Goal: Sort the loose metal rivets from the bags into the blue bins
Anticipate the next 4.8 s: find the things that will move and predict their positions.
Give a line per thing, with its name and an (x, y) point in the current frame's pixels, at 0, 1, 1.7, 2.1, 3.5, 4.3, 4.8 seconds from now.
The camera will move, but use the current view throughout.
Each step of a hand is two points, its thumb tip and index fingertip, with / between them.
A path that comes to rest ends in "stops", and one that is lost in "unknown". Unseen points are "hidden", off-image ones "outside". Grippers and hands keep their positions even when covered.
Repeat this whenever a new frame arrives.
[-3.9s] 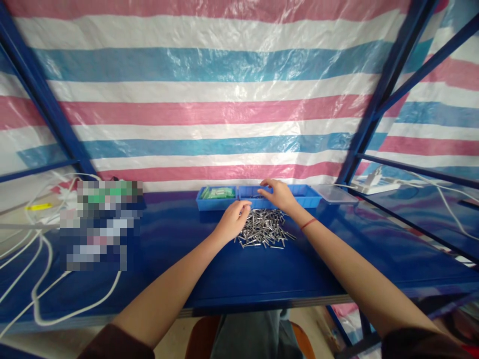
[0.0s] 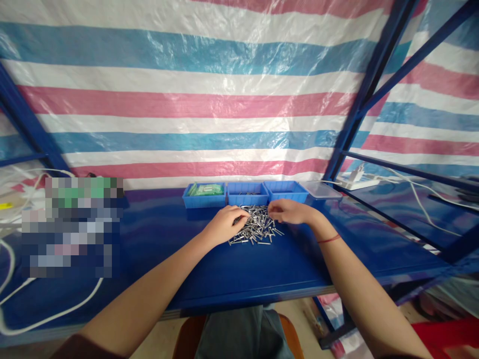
left hand: (247, 219)/(251, 218) (243, 205)/(244, 202) (240, 208)/(242, 205) (239, 213)/(243, 213) (241, 205)/(244, 205) (231, 212)/(240, 209) (235, 214)/(241, 213)
right hand: (268, 217)/(269, 219) (248, 206)/(248, 201) (252, 189)/(252, 187) (267, 227)/(267, 227) (247, 197)/(255, 206) (249, 211)/(240, 214) (246, 212)/(243, 216)

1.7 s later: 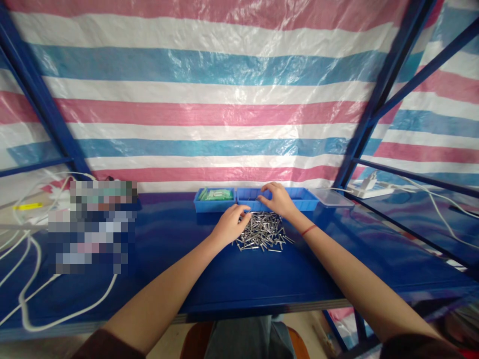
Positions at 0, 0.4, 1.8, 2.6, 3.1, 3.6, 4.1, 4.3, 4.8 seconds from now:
left hand: (250, 214)/(252, 210) (249, 219)/(253, 219) (251, 210)/(254, 210) (240, 217)/(249, 215) (245, 219)/(250, 218) (254, 215)/(253, 219) (254, 212)/(254, 214) (252, 210)/(253, 211) (245, 220)/(251, 221)
right hand: (261, 195)/(262, 192) (277, 234)/(277, 234) (259, 203)/(265, 212) (258, 217)/(250, 219) (255, 218)/(253, 221) (251, 209)/(253, 213) (255, 208)/(250, 208) (256, 206)/(254, 210) (265, 206)/(263, 210)

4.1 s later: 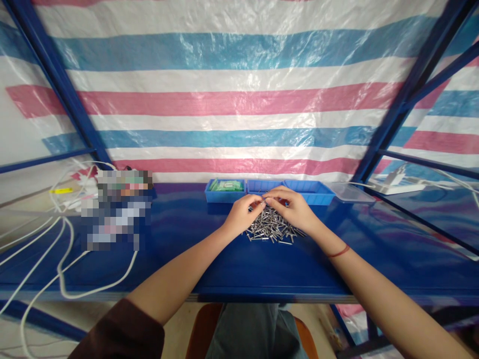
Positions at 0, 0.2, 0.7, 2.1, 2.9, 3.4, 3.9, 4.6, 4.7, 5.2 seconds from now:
left hand: (265, 204)/(265, 205) (263, 202)/(264, 202) (256, 211)/(261, 212) (263, 207)/(263, 207) (259, 200)/(263, 201) (259, 206)/(265, 206) (259, 209)/(265, 212) (260, 211)/(266, 211) (261, 212)/(266, 212) (266, 208)/(268, 206)
right hand: (266, 199)/(261, 199) (268, 197)/(265, 201) (276, 198)/(274, 202) (266, 206)/(264, 210) (264, 202)/(268, 206) (274, 185)/(276, 186) (272, 224)/(269, 229) (269, 213)/(267, 218) (270, 212)/(267, 215) (266, 209)/(270, 208)

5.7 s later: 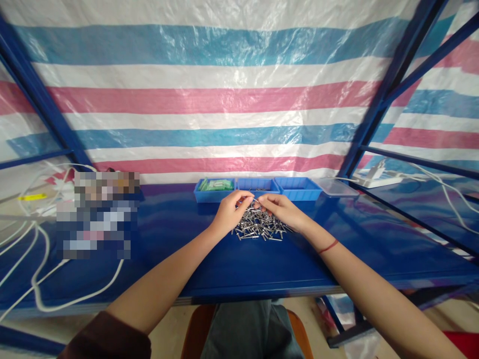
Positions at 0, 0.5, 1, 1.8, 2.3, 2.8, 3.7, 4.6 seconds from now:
silver metal rivet: hidden hidden hidden hidden (262, 206) (257, 202) (252, 188) hidden
left hand: (252, 199)/(254, 198) (250, 200)/(253, 202) (250, 205)/(253, 205) (262, 223)/(260, 209) (260, 215)/(263, 209) (257, 205)/(258, 206) (247, 197)/(248, 194) (247, 213)/(243, 215)
right hand: (257, 199)/(256, 207) (256, 202)/(254, 200) (259, 183)/(257, 181) (287, 227)/(287, 229) (268, 211)/(264, 213) (258, 200)/(260, 202) (257, 189)/(255, 193) (256, 206)/(257, 212)

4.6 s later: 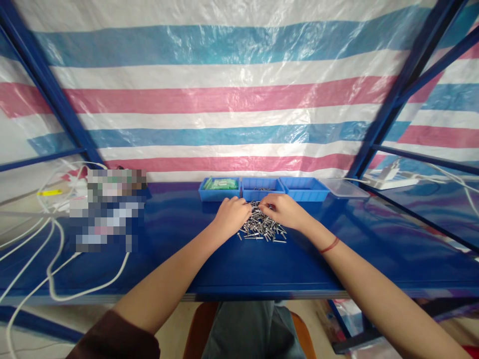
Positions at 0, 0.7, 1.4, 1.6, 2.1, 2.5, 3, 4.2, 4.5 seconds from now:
silver metal rivet: hidden hidden (255, 199) (256, 199) (255, 196) (263, 176) hidden hidden hidden
left hand: (251, 213)/(248, 214) (244, 210)/(252, 211) (254, 199)/(254, 199) (255, 199)/(255, 197) (254, 199)/(257, 200) (252, 204)/(256, 204) (280, 243)/(278, 240) (260, 203)/(261, 201) (257, 198)/(255, 196)
right hand: (261, 206)/(261, 212) (258, 214)/(253, 216) (256, 200)/(256, 205) (256, 199)/(255, 207) (255, 197)/(261, 200) (263, 175)/(267, 179) (267, 190)/(266, 193) (260, 199)/(259, 199) (263, 197)/(262, 199)

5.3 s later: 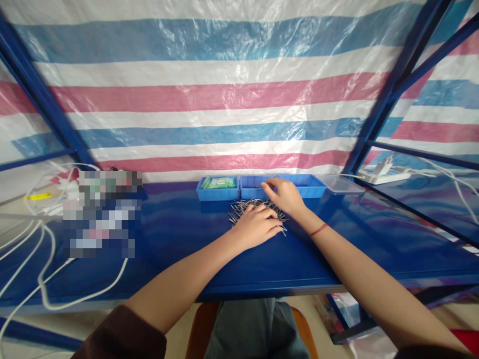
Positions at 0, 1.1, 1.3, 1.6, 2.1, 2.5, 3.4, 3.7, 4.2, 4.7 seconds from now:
silver metal rivet: hidden (254, 192) (256, 192) (254, 194) (261, 178) hidden hidden hidden hidden hidden
silver metal rivet: hidden hidden hidden hidden hidden hidden hidden (256, 192) (255, 190) (257, 175)
left hand: (281, 229)/(281, 225) (256, 195)/(259, 198) (258, 196)/(261, 197) (260, 198)/(259, 196) (247, 190)/(247, 185) (278, 222)/(283, 219) (275, 209)/(274, 211) (258, 195)/(260, 196) (258, 195)/(257, 195) (255, 194)/(256, 192)
right hand: (263, 184)/(264, 188) (255, 193)/(253, 194) (256, 192)/(254, 193) (257, 195)/(250, 194) (263, 180)/(261, 184) (264, 184)/(263, 181) (277, 181)/(272, 183) (259, 190)/(255, 192) (258, 191)/(255, 192) (258, 176)/(258, 181)

